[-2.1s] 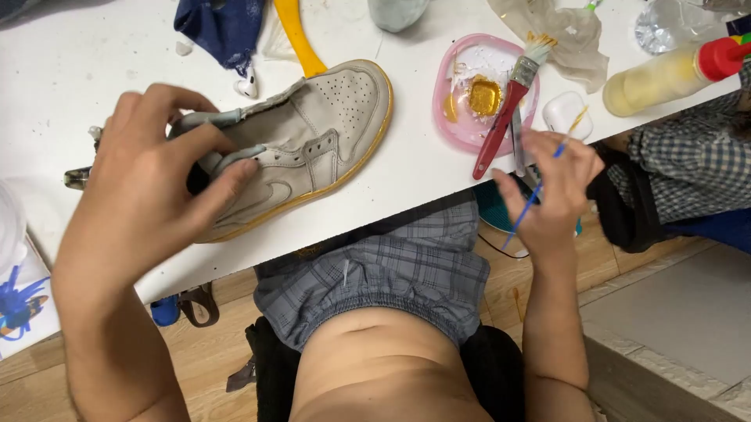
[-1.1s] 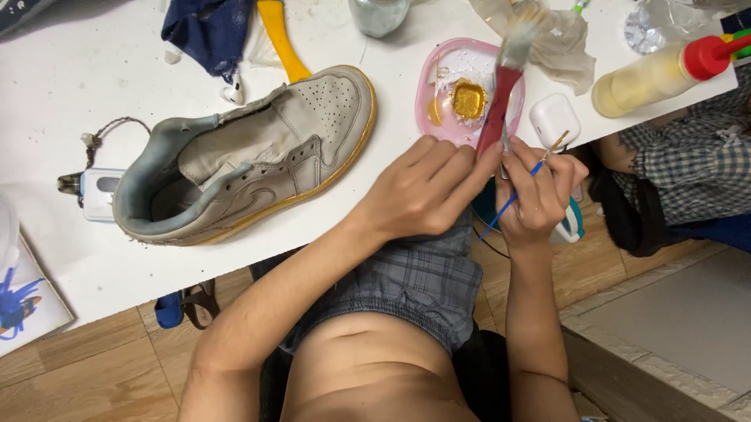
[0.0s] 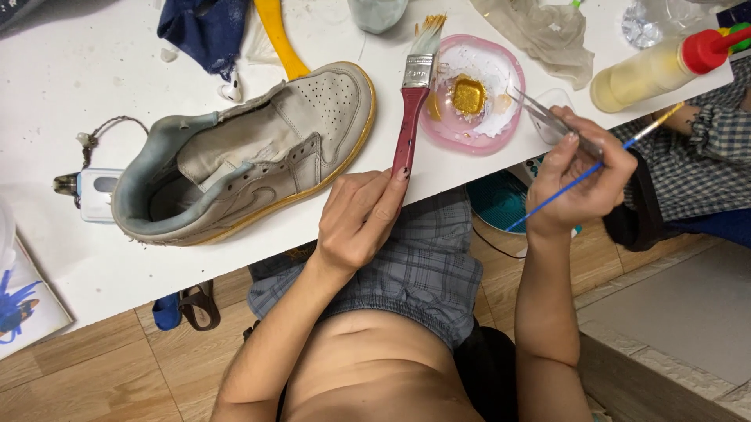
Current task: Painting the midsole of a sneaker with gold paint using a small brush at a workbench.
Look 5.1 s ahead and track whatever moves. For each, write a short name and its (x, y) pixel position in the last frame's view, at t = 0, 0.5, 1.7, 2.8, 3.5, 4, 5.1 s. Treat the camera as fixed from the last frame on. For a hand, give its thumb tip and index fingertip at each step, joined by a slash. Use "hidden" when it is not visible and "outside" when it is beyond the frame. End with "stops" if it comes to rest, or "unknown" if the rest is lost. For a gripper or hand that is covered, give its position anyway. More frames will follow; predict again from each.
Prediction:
thin blue paintbrush: (593, 170) (581, 134) (478, 181) (547, 132) (530, 116) (545, 108) (552, 102)
wide red-handled brush: (414, 102) (409, 100) (403, 98) (388, 92) (390, 93) (392, 94) (397, 94)
metal tweezers: (554, 121) (546, 96) (444, 116) (496, 87) (486, 71) (540, 31) (516, 41)
left hand: (399, 182)/(400, 174) (396, 182)/(396, 171) (388, 179)/(395, 162) (377, 178)/(380, 162) (375, 181)/(376, 163) (376, 179)/(377, 162) (389, 165)/(396, 149)
right hand: (576, 138)/(585, 131) (570, 102)/(580, 94) (451, 165)/(438, 169) (527, 94)/(539, 88) (513, 81)/(521, 74) (552, 36)/(559, 25) (553, 88)/(534, 51)

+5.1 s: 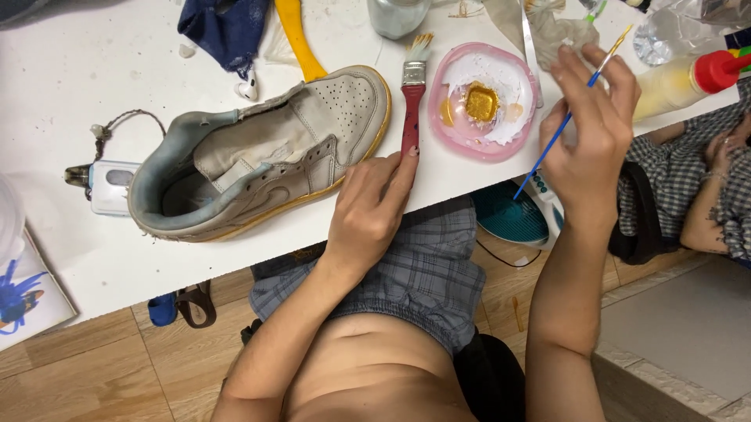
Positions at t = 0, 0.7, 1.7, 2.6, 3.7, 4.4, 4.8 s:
thin blue paintbrush: (570, 115) (571, 195) (398, 155) (408, 119) stops
squeeze bottle with red cap: (678, 84) (678, 84) (678, 84) (664, 86) (616, 84) (649, 77) (649, 77)
left hand: (403, 169)/(411, 153) (401, 164)/(413, 150) (383, 178)/(400, 165) (414, 181)/(417, 165) (420, 176)/(420, 186) (420, 205)/(432, 185) (418, 203)/(431, 191)
right hand: (568, 100)/(552, 64) (585, 182)/(536, 134) (435, 110)/(410, 101) (623, 96)/(693, 78) (604, 91)/(609, 103) (656, 138)/(668, 125) (570, 137)/(570, 126)

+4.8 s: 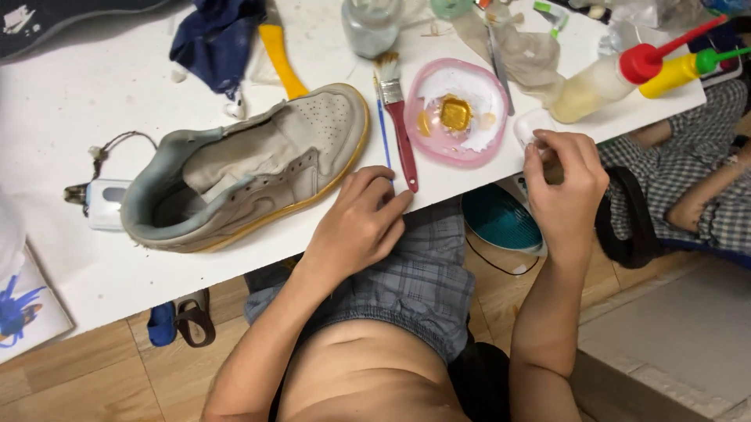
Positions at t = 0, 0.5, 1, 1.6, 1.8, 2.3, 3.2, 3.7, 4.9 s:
white stirring stick: outside outside outside hidden hidden hidden hidden (502, 62) hidden
left hand: (399, 210)/(411, 199) (420, 203)/(436, 193) (403, 211)/(415, 195) (399, 210)/(410, 193) (400, 211)/(411, 193) (401, 207)/(411, 195) (401, 208)/(411, 196) (401, 214)/(407, 197) (403, 216)/(406, 202)
right hand: (538, 142)/(537, 133) (677, 216)/(682, 207) (602, 192)/(620, 181) (673, 161)/(668, 151) (645, 119)/(650, 103) outside/(460, 14) outside (528, 41)/(522, 50) outside

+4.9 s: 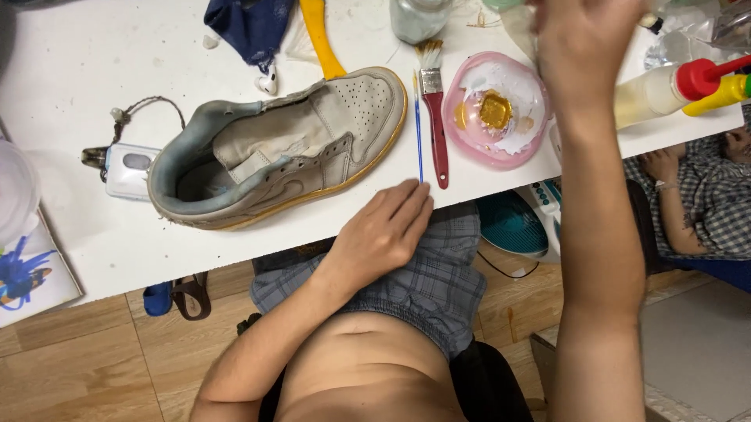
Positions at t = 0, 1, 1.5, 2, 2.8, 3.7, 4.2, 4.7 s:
thin blue paintbrush: (418, 127) (565, 62) (543, 43) (532, 46) (512, 42) (511, 39) (513, 38) (505, 41)
left hand: (426, 213)/(431, 199) (432, 152)/(452, 138) (421, 158)/(448, 141) (447, 137)/(461, 138) (448, 139)/(457, 146) stops
right hand: outside (547, 52)/(527, 67) (512, 42)/(504, 57) (500, 48)/(494, 70) (485, 48)/(488, 66) (485, 38)/(485, 59) (482, 39)/(480, 65) (479, 41)/(480, 70)

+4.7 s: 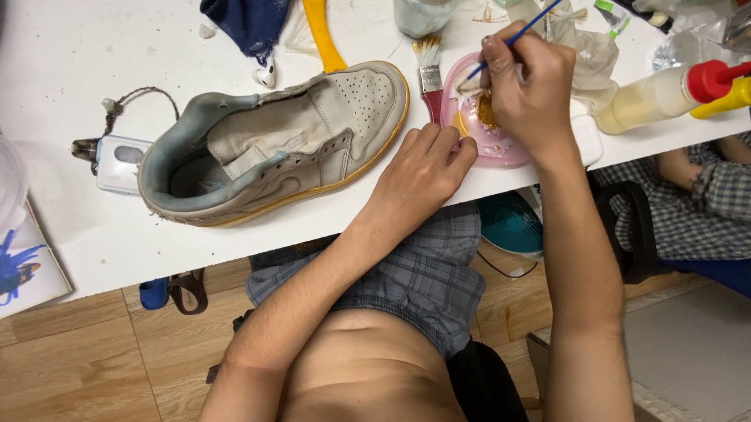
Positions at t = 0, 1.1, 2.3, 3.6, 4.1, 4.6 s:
grey sneaker with gold sole: (273, 148) (273, 148) (273, 148) (273, 148) (283, 147) (307, 171)
thin blue paintbrush: (514, 39) (528, 35) (519, 66) (564, 57) (579, 116) (426, 203)
left hand: (449, 140)/(459, 147) (447, 139)/(461, 145) (451, 140)/(460, 149) (445, 150)/(472, 142) (268, 218)/(228, 186) (256, 220)/(250, 227)
right hand: (488, 38)/(487, 68) (501, 31)/(493, 54) (491, 62)/(487, 76) (536, 52)/(519, 71) (570, 105)/(551, 116) (399, 216)/(395, 209)

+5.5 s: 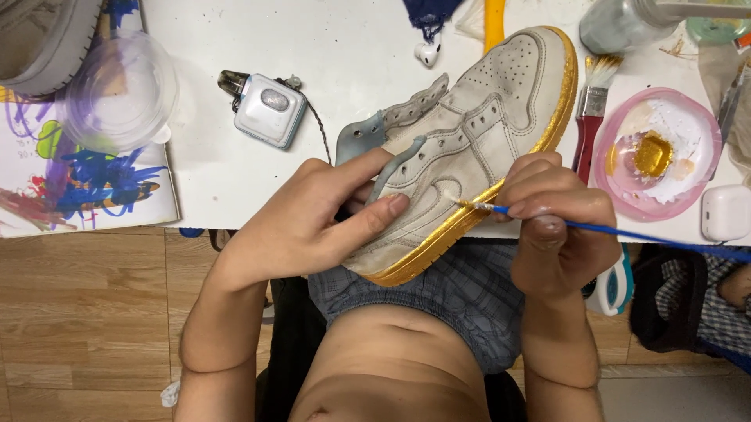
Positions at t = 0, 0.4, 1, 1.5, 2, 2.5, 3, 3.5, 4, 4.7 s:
left hand: (400, 205)/(411, 186) (401, 207)/(402, 196) (405, 209)/(401, 206) (406, 209)/(394, 208) (405, 210)/(387, 209) (404, 209)/(397, 205) stops
right hand: (548, 220)/(527, 212) (552, 216)/(526, 210) (564, 213)/(543, 209) (550, 217)/(529, 207) (544, 220)/(527, 211) (567, 212)/(548, 205) (538, 220)/(520, 217) (534, 222)/(521, 215) (536, 218)/(515, 227) (541, 222)/(522, 216)

